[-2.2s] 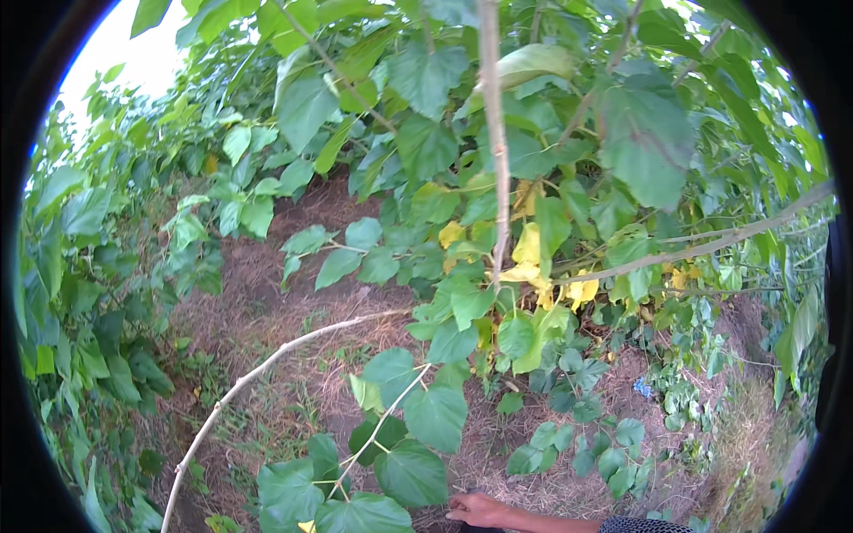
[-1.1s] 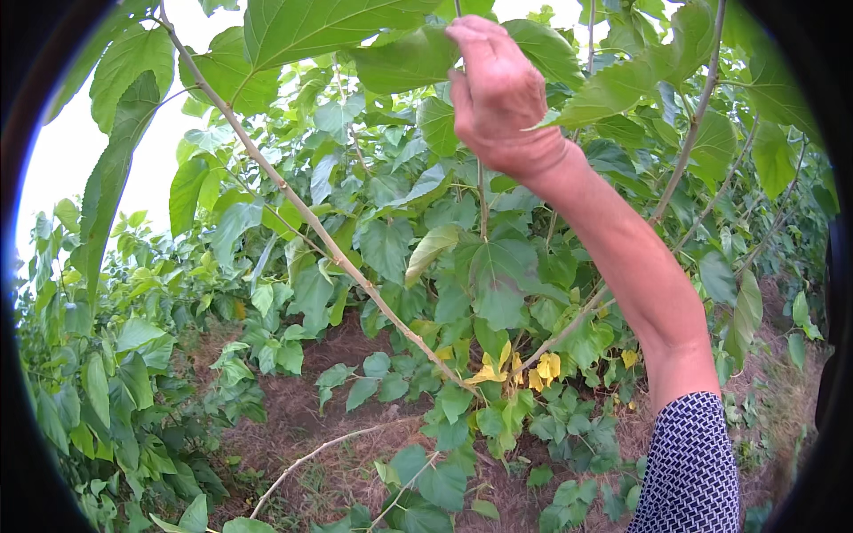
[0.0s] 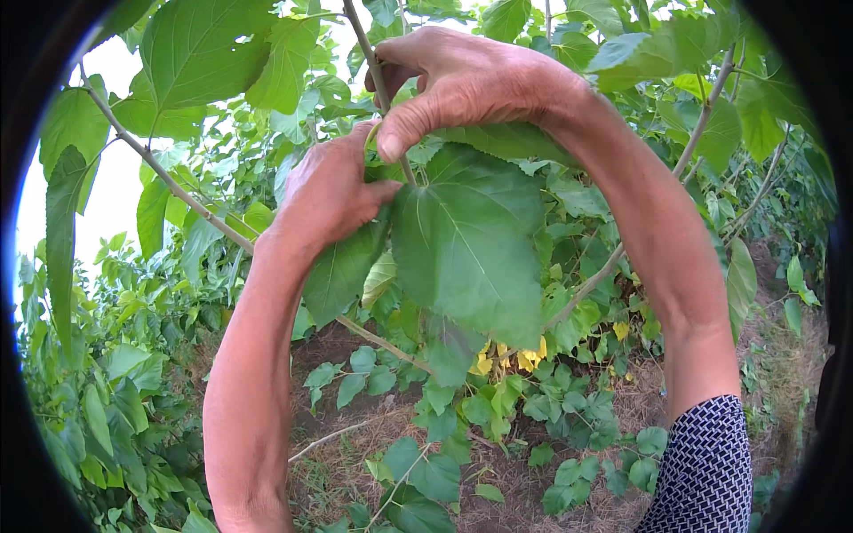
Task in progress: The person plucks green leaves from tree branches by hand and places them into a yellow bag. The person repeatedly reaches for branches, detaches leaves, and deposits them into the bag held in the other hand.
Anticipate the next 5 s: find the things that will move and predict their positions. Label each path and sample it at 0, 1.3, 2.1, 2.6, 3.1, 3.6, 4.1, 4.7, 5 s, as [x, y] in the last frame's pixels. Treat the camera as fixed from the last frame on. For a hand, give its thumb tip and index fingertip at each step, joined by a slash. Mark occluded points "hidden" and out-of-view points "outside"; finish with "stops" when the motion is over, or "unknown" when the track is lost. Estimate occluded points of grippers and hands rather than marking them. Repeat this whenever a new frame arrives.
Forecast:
bunch of green leaves: [507, 144] [517, 240] [483, 267] [494, 269] [478, 317] [512, 295] [474, 313] [526, 450] [552, 334]
long upright branch: [403, 160] [401, 173] [394, 227] [377, 255] [413, 218] [413, 218] [435, 200] [452, 222] [452, 222]
left hand: [394, 185]/[365, 133] [415, 192]/[391, 169] [368, 215]/[359, 204] [334, 223]/[320, 218] [351, 242]/[351, 226] [415, 299]/[413, 295] [432, 245]/[427, 239] [443, 292]/[419, 283] [455, 282]/[438, 284]
right hand: [374, 150]/[386, 92] [438, 202]/[448, 172] [437, 228]/[421, 200] [437, 259]/[440, 248] [438, 242]/[449, 253] [467, 288]/[472, 286] [454, 261]/[461, 257] [488, 426]/[494, 413] [536, 308]/[533, 301]

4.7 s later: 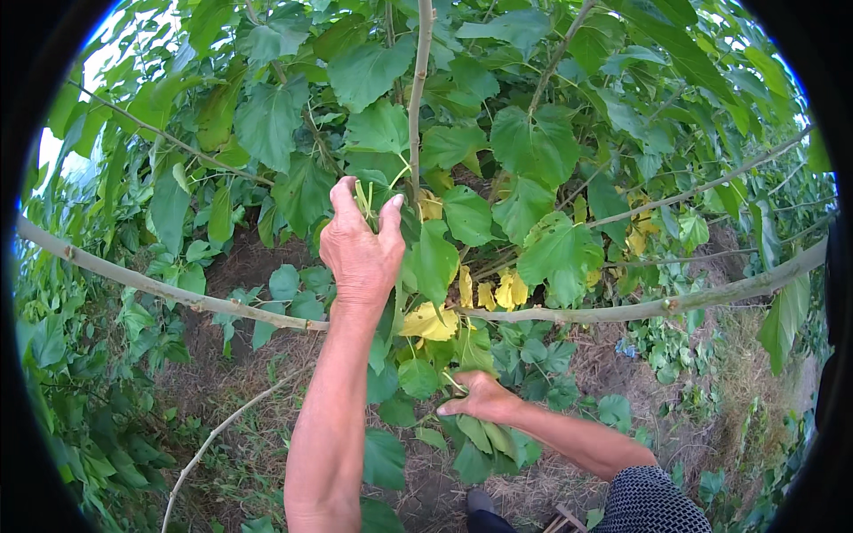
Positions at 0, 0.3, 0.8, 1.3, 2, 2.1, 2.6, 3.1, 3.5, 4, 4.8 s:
bunch of green leaves: [486, 433] [542, 284] [441, 277] [451, 410] outside outside outside outside outside hidden hidden
left hand: [389, 200]/[349, 183] [409, 187]/[380, 187] [394, 196]/[389, 190] [411, 212]/[400, 219] [448, 494]/[437, 490] [432, 513]/[421, 507] outside outside outside outside [486, 271]/[483, 226]
right hand: [439, 402]/[445, 377] [528, 244]/[524, 233] [402, 212]/[404, 210] [449, 278]/[445, 271] [438, 481]/[439, 487] [420, 495]/[419, 502] [416, 529]/outside [473, 521]/[476, 524] outside outside [493, 469]/[498, 473]

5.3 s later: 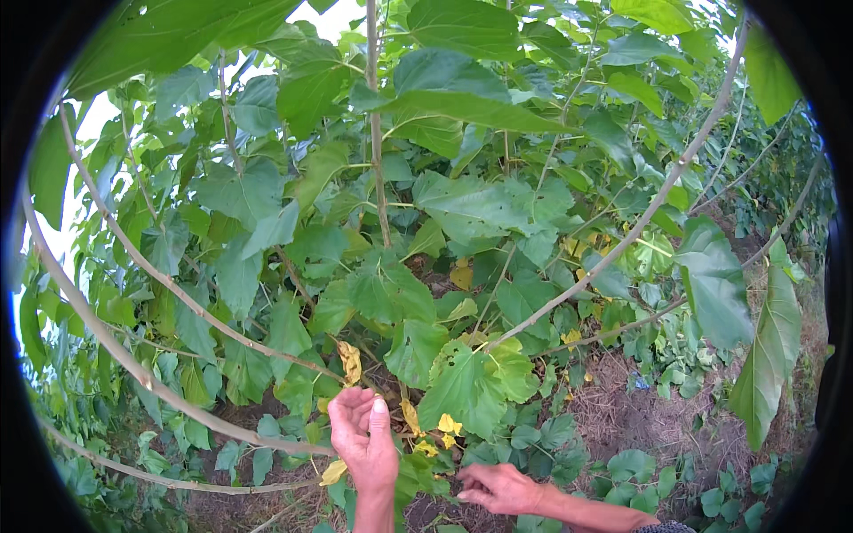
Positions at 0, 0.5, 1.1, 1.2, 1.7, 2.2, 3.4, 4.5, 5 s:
bunch of green leaves: hidden hidden hidden hidden hidden [636, 4] [560, 86] [580, 239] [532, 195]
long upright branch: [376, 147] [376, 147] [396, 30] [402, 148] [502, 30] [498, 52] [491, 82] [501, 94] [471, 65]
left hand: [375, 400]/[359, 388] [304, 193]/[309, 166] [397, 160]/[396, 166] [396, 161]/[394, 173] [440, 179]/[429, 188] [446, 177]/[441, 185] [458, 173]/[450, 180] [467, 174]/[456, 179] [443, 174]/[441, 181]
right hand: [463, 498]/[463, 480] [382, 87]/[388, 18] [382, 84]/[381, 44] [357, 10]/outside unknown

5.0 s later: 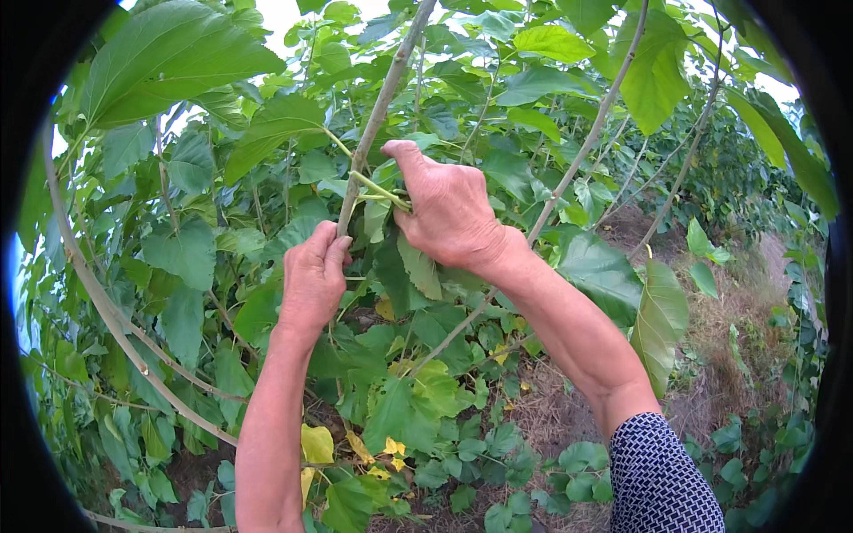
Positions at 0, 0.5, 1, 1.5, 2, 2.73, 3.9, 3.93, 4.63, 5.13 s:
bunch of green leaves: [416, 256] [402, 241] [391, 322] [359, 314] [348, 337] [400, 355] [400, 375] [401, 374] [392, 354] [425, 427]
long upright branch: [367, 140] [304, 116] [267, 181] [283, 208] [267, 226] [312, 276] stops
left hand: [346, 241]/[345, 246] [314, 261]/[315, 269] [287, 250]/[295, 254] [288, 265]/[288, 263] [274, 264]/[275, 257] [262, 318]/[258, 328] [317, 349]/[311, 347] [321, 347]/[319, 347] [344, 428]/[342, 426] [415, 478]/[408, 464]
right hand: [404, 207]/[389, 150] [331, 200]/[292, 178] [385, 314]/[381, 294] [311, 265]/[307, 246] [311, 302]/[319, 286] [374, 325]/[372, 313] [347, 357]/[343, 347] [346, 359]/[344, 351] [349, 359]/[338, 352] [433, 410]/[427, 379]

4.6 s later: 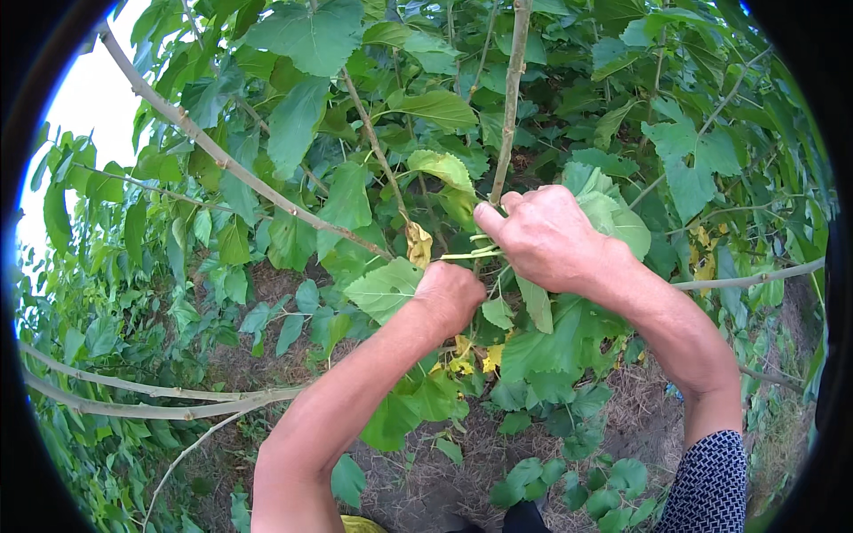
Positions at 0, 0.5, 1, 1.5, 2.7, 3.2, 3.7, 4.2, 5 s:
bunch of green leaves: [573, 260] [553, 393] [426, 513] outside outside outside outside outside hidden
left hand: [458, 310]/[459, 305] [499, 429]/[504, 407] [421, 476]/[430, 460] [398, 512]/[402, 500] outside outside outside outside outside
right hand: [513, 237]/[502, 220] [587, 382]/[618, 347] [430, 481]/[434, 466] [360, 483]/[366, 475] [336, 386]/[321, 380] [391, 490]/[384, 482] outside outside [416, 522]/[425, 511]

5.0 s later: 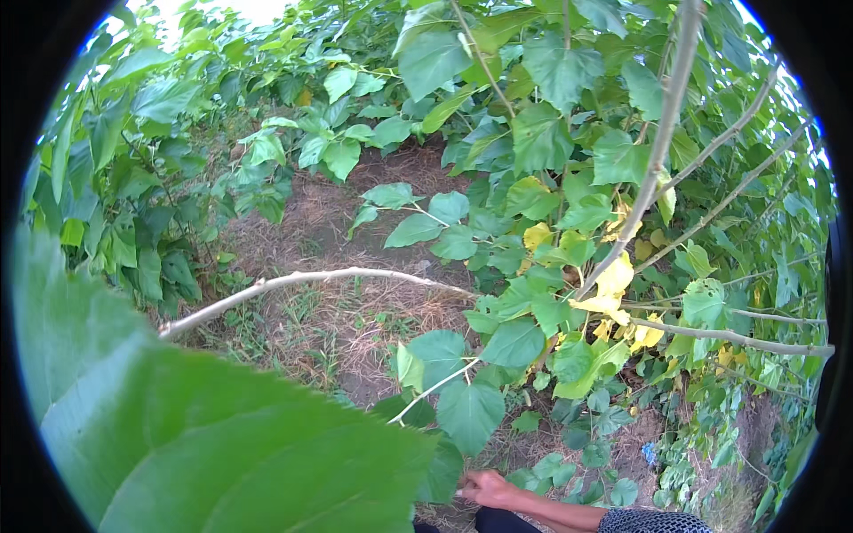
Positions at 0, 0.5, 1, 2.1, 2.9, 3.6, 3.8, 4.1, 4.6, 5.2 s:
yellow bag: [342, 516] [342, 516] [342, 516] [342, 516] [342, 516] [342, 516] [283, 487] [294, 458] [307, 358] hidden
bunch of green leaves: hidden hidden hidden hidden hidden [332, 521] outside [316, 531] hidden hidden
thin leafy side branch: [413, 402] [413, 402] [413, 402] [413, 402] [343, 253] [591, 211] [573, 244] [539, 209] [538, 187] [550, 209]
left hand: outside [491, 493]/[484, 492] [603, 453]/[611, 426] [632, 399]/[637, 382] outside outside outside outside [304, 487]/[313, 494] [315, 329]/[311, 338]
right hand: [461, 492]/[466, 482] [581, 382]/[583, 347] [594, 414]/[594, 405] [519, 462]/[521, 442] [377, 271]/[350, 255] [610, 168]/[602, 153] [586, 202]/[574, 181] [551, 190]/[525, 158] [549, 177]/[528, 149] [561, 223]/[554, 187]

